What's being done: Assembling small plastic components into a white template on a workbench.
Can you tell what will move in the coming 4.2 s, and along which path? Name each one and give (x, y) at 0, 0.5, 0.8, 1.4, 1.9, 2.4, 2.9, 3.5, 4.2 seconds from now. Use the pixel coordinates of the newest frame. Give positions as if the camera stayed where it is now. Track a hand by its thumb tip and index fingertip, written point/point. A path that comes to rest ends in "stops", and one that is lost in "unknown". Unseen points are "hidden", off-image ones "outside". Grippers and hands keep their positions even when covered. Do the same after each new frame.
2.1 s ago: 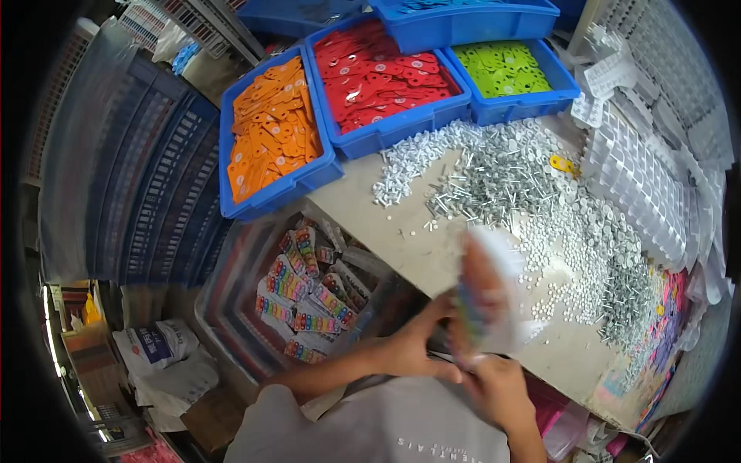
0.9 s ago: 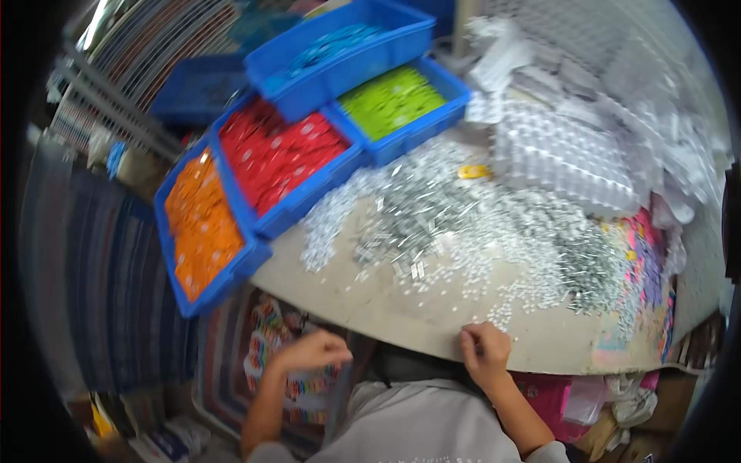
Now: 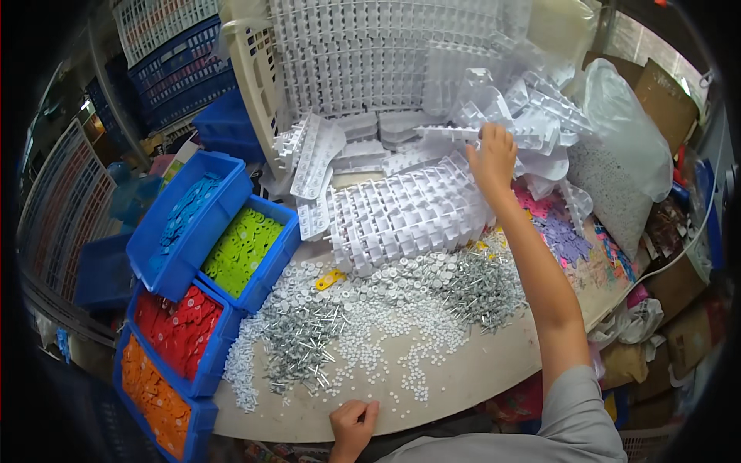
white plastic template with rows of holes: (472, 134) (468, 118) (399, 159) (396, 365) stops
left hand: (377, 404)/(368, 414) (373, 398)/(365, 409) (367, 396)/(363, 386) (396, 375)/(378, 360) (352, 356)/(338, 343) (324, 358)/(328, 352) (335, 350)/(333, 345) (387, 333)/(383, 322) (389, 335)/(387, 331)
right hand: (470, 148)/(482, 135) (466, 120)/(474, 109) (455, 207)/(466, 199) (474, 335)/(476, 336) (482, 325)/(487, 326) (416, 328)/(416, 322) (390, 322)/(388, 317) (471, 314)/(470, 312) (448, 323)/(443, 314)

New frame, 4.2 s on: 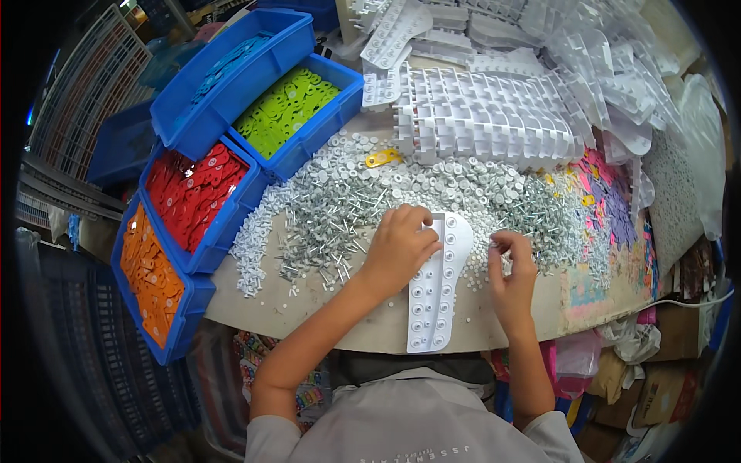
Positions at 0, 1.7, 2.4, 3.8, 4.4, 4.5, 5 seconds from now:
left hand: (432, 241)/(432, 236) (294, 237)/(293, 235) (364, 258)/(364, 255) (341, 250)/(343, 245) (352, 253)/(355, 245) (356, 255)/(357, 245) (407, 307)/(407, 293)
right hand: (498, 249)/(497, 237) (509, 255)/(509, 250) (515, 263)/(513, 257) (436, 299)/(438, 294) (518, 255)/(522, 256) (518, 256)/(522, 257) (443, 313)/(443, 306)

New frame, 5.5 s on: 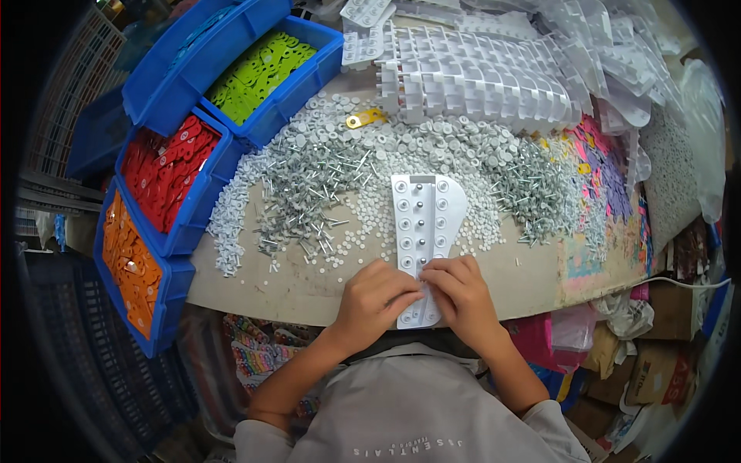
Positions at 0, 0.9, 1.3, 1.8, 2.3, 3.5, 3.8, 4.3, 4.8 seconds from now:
left hand: (415, 294)/(412, 287) (340, 231)/(339, 225) (391, 294)/(394, 284) (413, 317)/(416, 311) (404, 295)/(403, 283) (384, 162)/(383, 158) (402, 195)/(400, 190) stops
right hand: (435, 287)/(427, 276) (439, 280)/(431, 269) (437, 281)/(430, 269) (434, 284)/(426, 268) (435, 281)/(428, 269) (470, 173)/(469, 164) (473, 173)/(472, 167) (474, 178)/(471, 172) (449, 192)/(449, 186)

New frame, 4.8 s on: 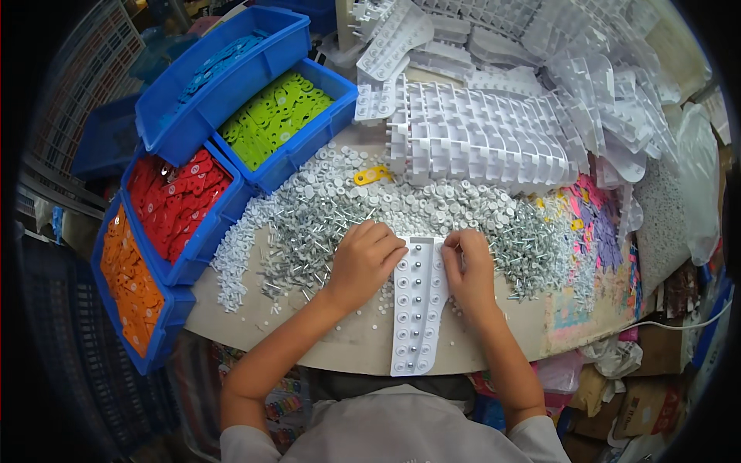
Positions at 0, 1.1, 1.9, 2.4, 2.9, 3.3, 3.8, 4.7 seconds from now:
left hand: (403, 250)/(398, 247) (384, 210)/(386, 208) (376, 230)/(376, 226) (391, 261)/(392, 258) (398, 275)/(396, 270) (398, 271)/(395, 268) (377, 228)/(376, 223) (399, 295)/(391, 291)
right hand: (446, 250)/(447, 245) (471, 235)/(471, 230) (439, 282)/(440, 277) (436, 281)/(438, 275) (436, 282)/(437, 276) (454, 265)/(456, 260) (474, 235)/(474, 231) (433, 299)/(435, 294)

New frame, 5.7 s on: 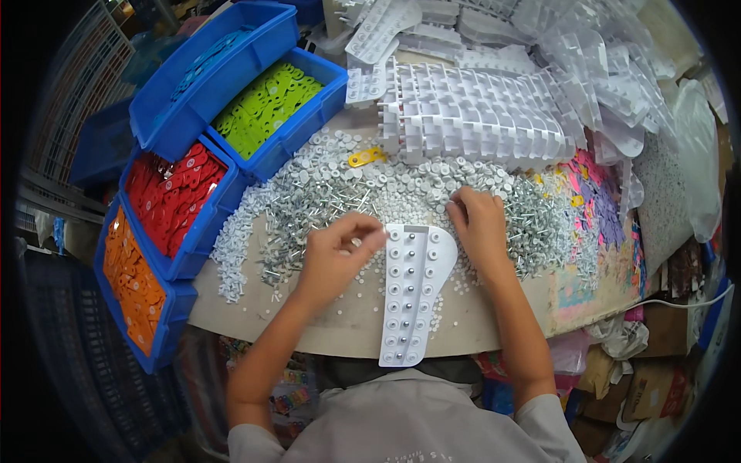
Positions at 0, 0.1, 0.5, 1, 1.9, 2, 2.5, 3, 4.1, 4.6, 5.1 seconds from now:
left hand: (381, 238)/(379, 232) (388, 263)/(386, 253) (395, 300)/(398, 293) (394, 293)/(392, 285) (363, 192)/(362, 187) (367, 185)/(365, 180) (370, 185)/(369, 179) (387, 310)/(393, 303) (391, 305)/(387, 298) (431, 199)/(430, 193) (401, 215)/(400, 202)
right hand: (452, 208)/(457, 205) (457, 210)/(462, 207) (440, 292)/(440, 286) (432, 291)/(436, 287) (467, 234)/(466, 228) (459, 223)/(458, 218) (441, 218)/(439, 213) (458, 304)/(456, 300) (440, 293)/(442, 290) (462, 199)/(464, 193) (474, 231)/(477, 225)

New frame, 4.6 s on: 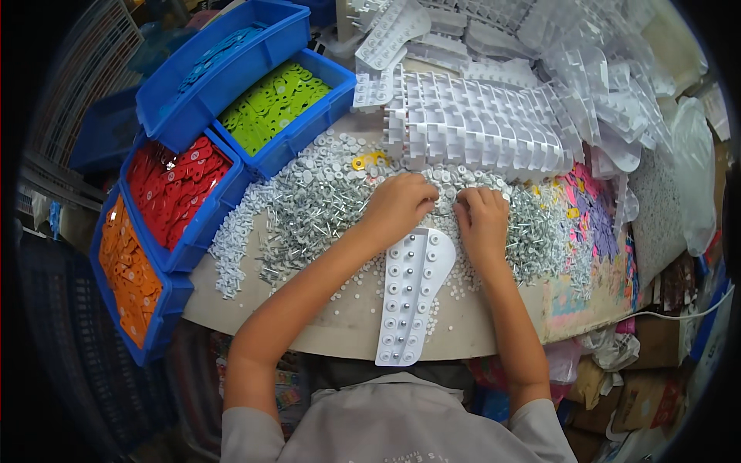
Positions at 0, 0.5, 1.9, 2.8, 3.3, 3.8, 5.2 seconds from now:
left hand: (430, 205)/(430, 199) (400, 219)/(400, 206) (389, 328)/(393, 315) (338, 174)/(337, 171) (382, 292)/(387, 284) (389, 340)/(386, 337) (350, 169)/(347, 164)
right hand: (461, 206)/(463, 200) (472, 237)/(475, 231) (420, 328)/(423, 321) (464, 249)/(467, 245) (450, 218)/(449, 213) (423, 344)/(421, 338) (457, 220)/(459, 215)

